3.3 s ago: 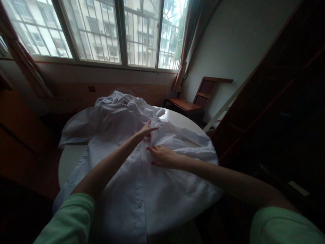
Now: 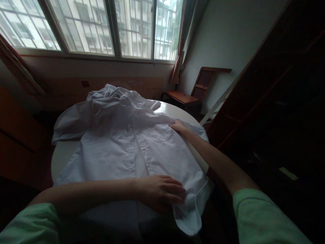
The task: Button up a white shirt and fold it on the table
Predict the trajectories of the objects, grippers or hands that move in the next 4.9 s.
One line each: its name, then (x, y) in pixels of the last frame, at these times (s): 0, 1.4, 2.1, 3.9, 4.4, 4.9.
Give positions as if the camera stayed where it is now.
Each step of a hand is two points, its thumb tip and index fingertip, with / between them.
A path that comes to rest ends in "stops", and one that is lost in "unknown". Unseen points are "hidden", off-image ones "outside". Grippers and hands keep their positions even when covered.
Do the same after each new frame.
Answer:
left hand: (174, 212)/(183, 206) (170, 179)/(177, 181) (155, 205)/(164, 196) (197, 219)/(202, 208) (145, 149)/(150, 147) (136, 143)/(141, 142)
right hand: (168, 127)/(171, 127) (171, 118)/(171, 116) (174, 122)/(172, 120) (174, 122)/(175, 118) (174, 127)/(175, 128) (173, 126)/(174, 126)

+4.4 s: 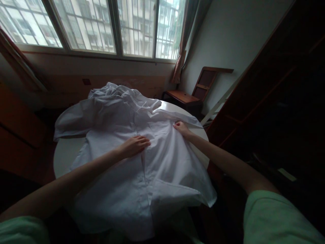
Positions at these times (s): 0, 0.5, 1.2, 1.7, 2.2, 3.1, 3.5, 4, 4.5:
left hand: (145, 147)/(150, 146) (137, 141)/(141, 140) (138, 129)/(138, 130) (135, 125)/(136, 126) (136, 125)/(137, 125) (136, 125)/(139, 123) (135, 126)/(136, 123) (136, 128)/(136, 126) (137, 133)/(138, 134)
right hand: (174, 126)/(175, 127) (173, 125)/(174, 125) (173, 118)/(173, 115) (177, 133)/(177, 130) (198, 158)/(195, 157) (167, 219)/(159, 214) (145, 146)/(145, 135) (148, 147)/(149, 145) (149, 142)/(149, 141)

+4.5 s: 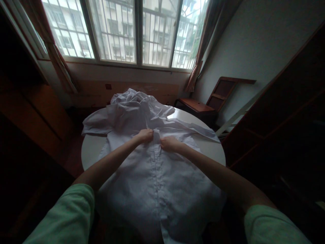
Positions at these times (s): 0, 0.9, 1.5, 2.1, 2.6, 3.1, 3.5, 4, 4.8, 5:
left hand: (151, 136)/(152, 137) (150, 128)/(147, 125) (150, 125)/(151, 125) (151, 123)/(153, 124) (151, 126)/(152, 125) stops
right hand: (161, 146)/(162, 145) (155, 126)/(154, 126) (154, 127)/(153, 126) (156, 124)/(153, 123) (154, 125)/(151, 125) (150, 127)/(149, 127) (154, 125)/(152, 125) (154, 124)/(156, 124) (153, 125)/(151, 125) (152, 125)/(152, 126)

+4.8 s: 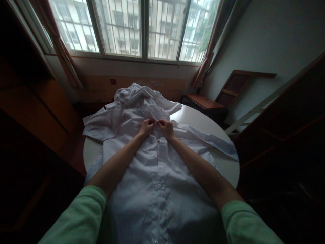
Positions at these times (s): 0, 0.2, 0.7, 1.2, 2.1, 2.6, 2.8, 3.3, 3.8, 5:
white button-up shirt: (159, 162) (159, 162) (160, 162) (159, 162) (160, 162) (163, 150) (162, 150) (162, 152) stops
left hand: (155, 124)/(156, 123) (155, 124)/(156, 123) (158, 123)/(157, 123) (157, 124)/(157, 124) (155, 124)/(155, 123) (160, 125)/(161, 119) (161, 133)/(161, 130) (158, 132)/(158, 134) (159, 133)/(158, 134) (160, 132)/(160, 132)
right hand: (158, 122)/(156, 123) (157, 123)/(157, 123) (157, 124)/(157, 124) (157, 123)/(157, 124) (158, 124)/(157, 125) (164, 118)/(163, 119) (164, 118)/(164, 118) (161, 135)/(161, 135) (162, 135)/(163, 135) (164, 130)/(164, 131)

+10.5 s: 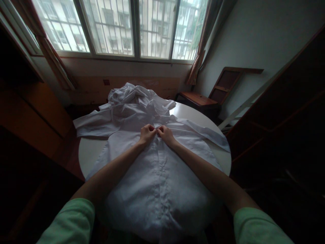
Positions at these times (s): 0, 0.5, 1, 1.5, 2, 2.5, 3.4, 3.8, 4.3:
left hand: (155, 130)/(155, 131) (157, 131)/(156, 132) (156, 131)/(154, 132) (155, 129)/(153, 129) (154, 130)/(157, 127) (152, 131)/(155, 130) (156, 146)/(156, 146) stops
right hand: (158, 130)/(157, 131) (159, 130)/(158, 131) (158, 130)/(158, 131) (158, 129)/(158, 130) (159, 132)/(159, 127) (163, 130)/(161, 128) (158, 145)/(160, 143) (161, 143)/(163, 145) (163, 145)/(163, 147)

